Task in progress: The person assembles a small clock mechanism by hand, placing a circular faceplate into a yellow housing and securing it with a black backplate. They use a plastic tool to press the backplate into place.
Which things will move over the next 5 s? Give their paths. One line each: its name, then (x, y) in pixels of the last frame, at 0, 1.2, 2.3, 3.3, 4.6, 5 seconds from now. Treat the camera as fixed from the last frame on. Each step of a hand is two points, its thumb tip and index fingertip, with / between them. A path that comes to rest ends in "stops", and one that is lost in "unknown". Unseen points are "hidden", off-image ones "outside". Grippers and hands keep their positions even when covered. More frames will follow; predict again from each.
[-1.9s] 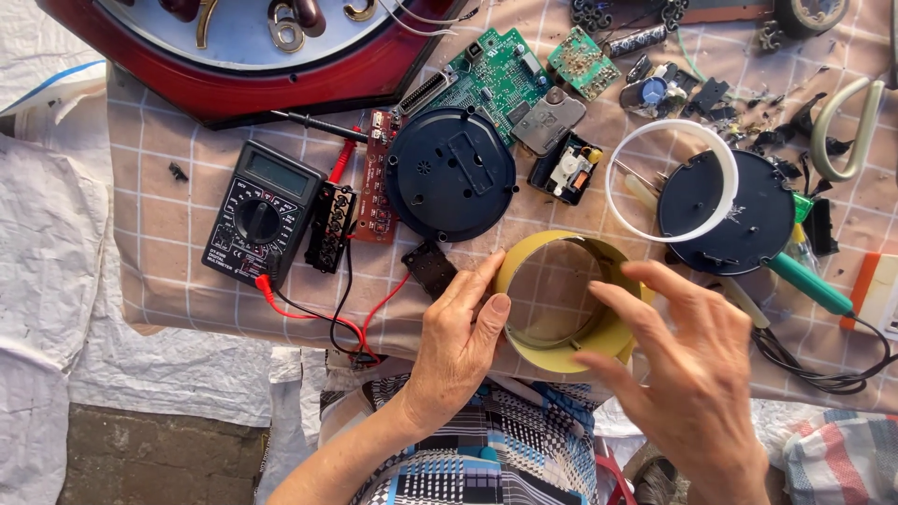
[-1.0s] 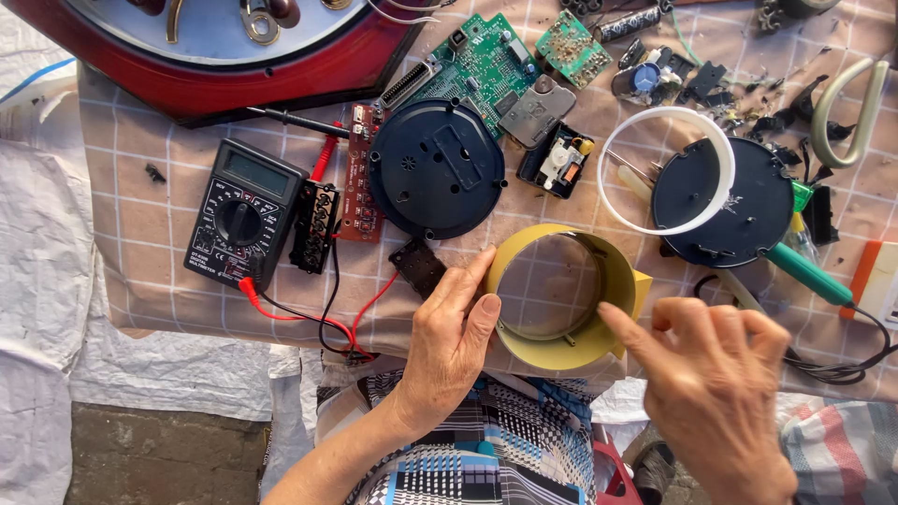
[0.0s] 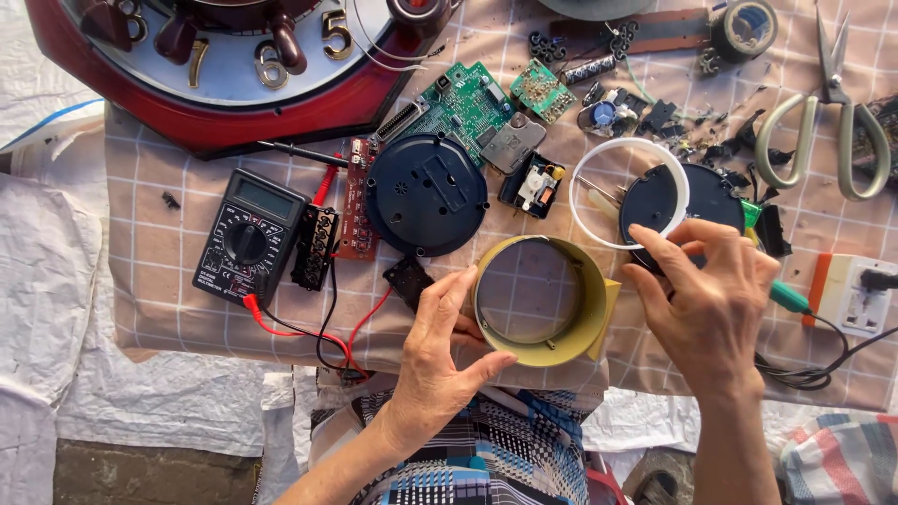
black square clock movement: (532, 184) (532, 184) (532, 184) (485, 355) (462, 327) (469, 330)
smoky transparent movement cover: (512, 143) (512, 143) (512, 143) (512, 143) (518, 157) (519, 176)
left hand: (518, 359)/(476, 268) (511, 367)/(492, 285) (507, 360)/(506, 295) (452, 347)/(498, 295) (387, 286)/(480, 262) (394, 288)/(484, 265)
right hand: (622, 266)/(637, 234) (597, 234)/(610, 201) (516, 227)/(518, 125) (471, 375)/(476, 299) (533, 182)/(542, 134) (537, 192)/(543, 149)

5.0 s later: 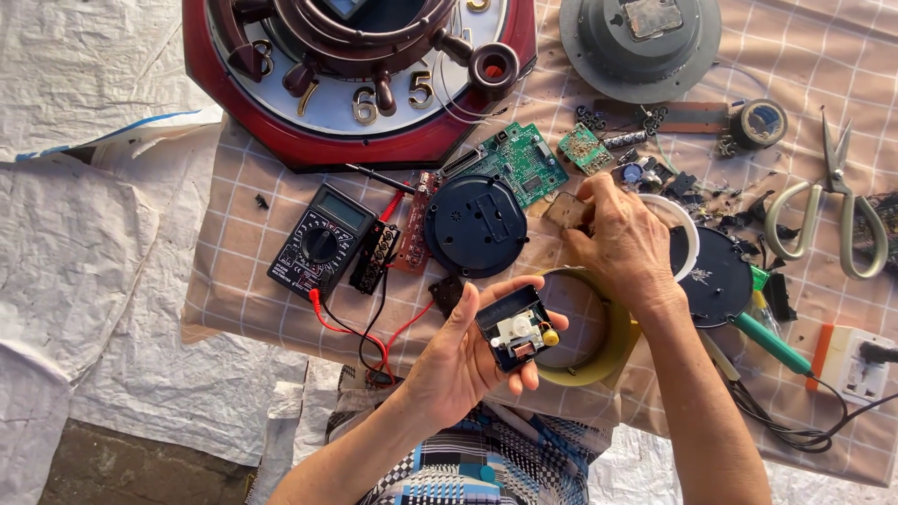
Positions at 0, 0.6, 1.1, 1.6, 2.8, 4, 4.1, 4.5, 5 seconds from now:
black square clock movement: (518, 330) (558, 342) (590, 340) (612, 336) (610, 351) (573, 337) (580, 341) (592, 340) (609, 395)
smoky transparent movement cover: (568, 212) (685, 304) (708, 323) (687, 316) (621, 297) (622, 291) (629, 296) (626, 308) (638, 343)
left hand: (466, 283)/(536, 278) (525, 294)/(585, 295) (570, 298)/(610, 293) (590, 310)/(614, 281) (589, 342)/(616, 294) (603, 350)/(607, 310) (604, 339)/(608, 308) (590, 326)/(596, 295) (603, 406)/(611, 366)
right hand: (576, 230)/(586, 195) (651, 325)/(647, 282) (708, 337)/(659, 307) (637, 391)/(671, 356) (604, 390)/(647, 356) (581, 396)/(645, 328) (629, 372)/(631, 327) (632, 356)/(622, 346) (616, 406)/(613, 383)

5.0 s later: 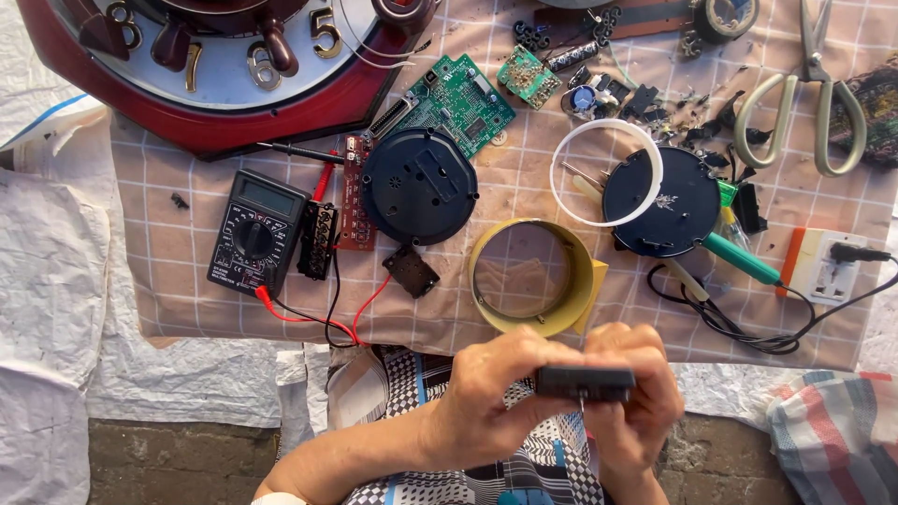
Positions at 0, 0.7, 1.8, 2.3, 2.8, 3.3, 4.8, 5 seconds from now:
black square clock movement: (584, 382) (580, 336) (511, 389) (399, 344) (329, 304) (365, 300) (387, 288) (384, 291)
smoky transparent movement cover: (584, 393) (585, 348) (513, 404) (407, 352) (337, 311) (373, 307) (394, 296) (392, 298)
white plastic ring: (606, 173) (606, 173) (606, 173) (606, 173) (606, 173) (606, 173) (567, 312) (544, 284)
black round plate with white scuff: (662, 202) (662, 202) (662, 202) (662, 202) (663, 204) (711, 249) (680, 173) (680, 173)
left hand: (573, 403)/(578, 365) (557, 358)/(572, 296) (501, 416)/(508, 377) (391, 366)/(389, 315) (317, 330)/(304, 285) (354, 327)/(345, 281) (376, 315)/(371, 269) (371, 304)/(367, 271)
right hand: (591, 396)/(588, 366) (607, 332)/(591, 303) (520, 410)/(524, 394) (693, 312)/(697, 314) (656, 258)/(660, 239) (745, 295)/(746, 287) (617, 270)/(630, 272) (600, 257)/(606, 269)

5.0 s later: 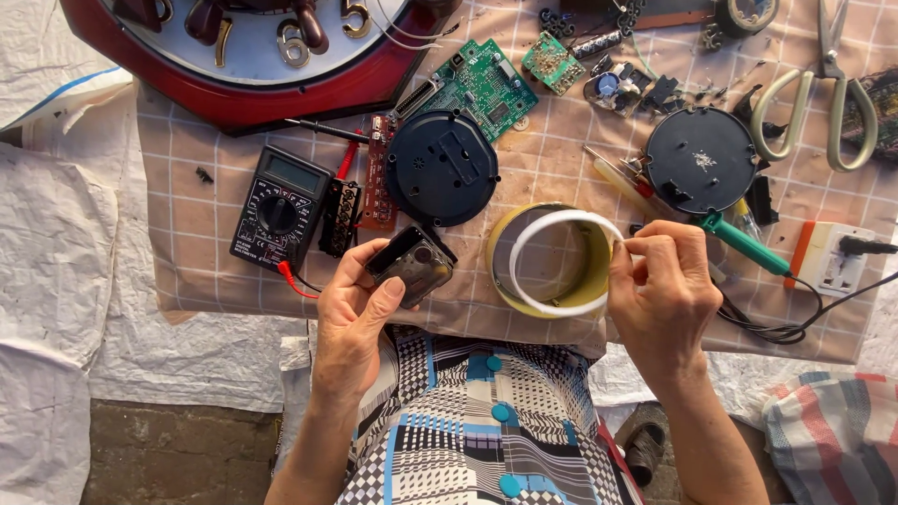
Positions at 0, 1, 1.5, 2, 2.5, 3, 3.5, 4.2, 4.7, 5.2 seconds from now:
black square clock movement: (413, 264) (411, 263) (412, 261) (417, 261) (431, 259) (438, 256) (433, 260) (429, 260) (426, 258) (433, 262)
smoky transparent movement cover: (420, 271) (418, 270) (419, 269) (424, 269) (437, 267) (443, 264) (439, 268) (435, 267) (432, 266) (439, 271)
white plastic ring: (567, 262) (546, 258) (544, 255) (546, 257) (544, 261) (563, 251) (562, 264) (551, 257) (543, 255) (541, 252)
left hand: (401, 276)/(395, 244) (399, 277)/(391, 245) (404, 286)/(393, 243) (410, 285)/(399, 244) (423, 281)/(413, 241) (430, 278)/(420, 238) (426, 282)/(415, 241) (420, 285)/(409, 242) (421, 276)/(411, 241) (425, 286)/(413, 242)
right hand: (622, 237)/(628, 249) (586, 232)/(596, 240) (621, 257)/(615, 257) (574, 295)/(576, 290) (561, 306)/(569, 302) (573, 297)/(579, 296) (606, 279)/(599, 258) (594, 225)/(594, 213) (575, 222)/(573, 229) (540, 260)/(521, 223)

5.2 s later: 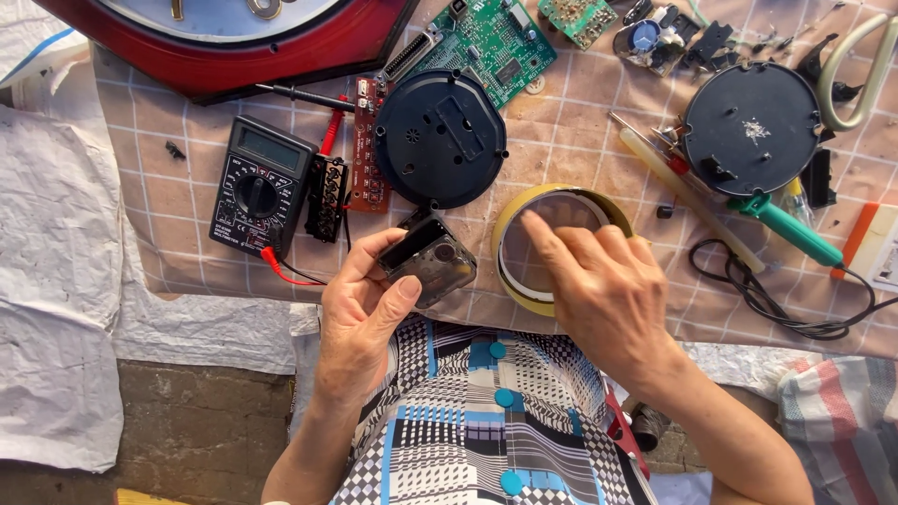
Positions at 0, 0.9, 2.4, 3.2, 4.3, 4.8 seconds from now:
black square clock movement: (428, 260) (424, 258) (490, 270) (481, 267) (456, 253) (438, 252)
smoky transparent movement cover: (435, 269) (431, 266) (496, 280) (488, 276) (463, 263) (447, 261)
black round plate with white scuff: (754, 129) (754, 129) (754, 129) (754, 129) (781, 260) (673, 286)
left hand: (417, 289)/(406, 235) (411, 288)/(403, 235) (482, 290)/(477, 248) (476, 287)/(470, 247) (463, 298)/(453, 240) (436, 298)/(425, 242)
right hand: (554, 252)/(534, 211) (590, 232)/(587, 194) (508, 303)/(520, 290) (538, 306)/(560, 258) (813, 336)/(866, 320) (704, 372)/(739, 326)

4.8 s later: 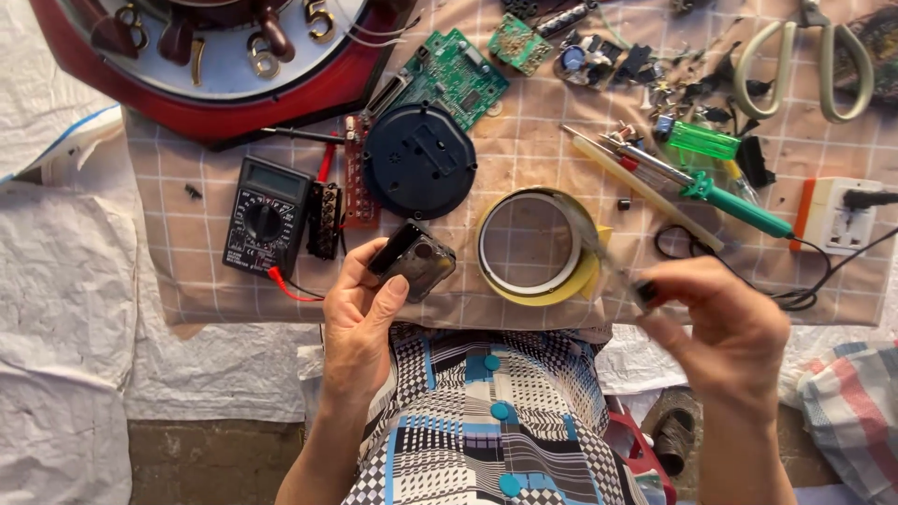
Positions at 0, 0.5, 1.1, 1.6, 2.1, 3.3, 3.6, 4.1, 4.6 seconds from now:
yellow round clock housing: (537, 248) (537, 248) (537, 248) (537, 248) (537, 248) (537, 248) (534, 240) (538, 226) (535, 224)
black square clock movement: (413, 260) (388, 263) (385, 263) (385, 263) (469, 273) (529, 233) stops
smoky transparent movement cover: (421, 267) (394, 271) (390, 270) (391, 270) (475, 284) (529, 241) stops
black round plate with white scuff: (600, 252) (535, 255) (515, 244) (513, 244) (524, 233) stops
left hand: (405, 286)/(394, 243) (383, 288)/(373, 249) (381, 282)/(374, 249) (383, 283)/(374, 250) (466, 306)/(461, 259) (452, 283)/(439, 236) (486, 264)/(470, 212) (491, 240)/(478, 188) (495, 241)/(486, 186)
right hand: (639, 322)/(655, 275) (551, 304)/(544, 303) (537, 282)/(532, 295) (539, 276)/(528, 280) (572, 305)/(578, 278) (543, 271)/(559, 212) (550, 259)/(560, 210) (557, 246)/(562, 200) (557, 245)/(563, 202)

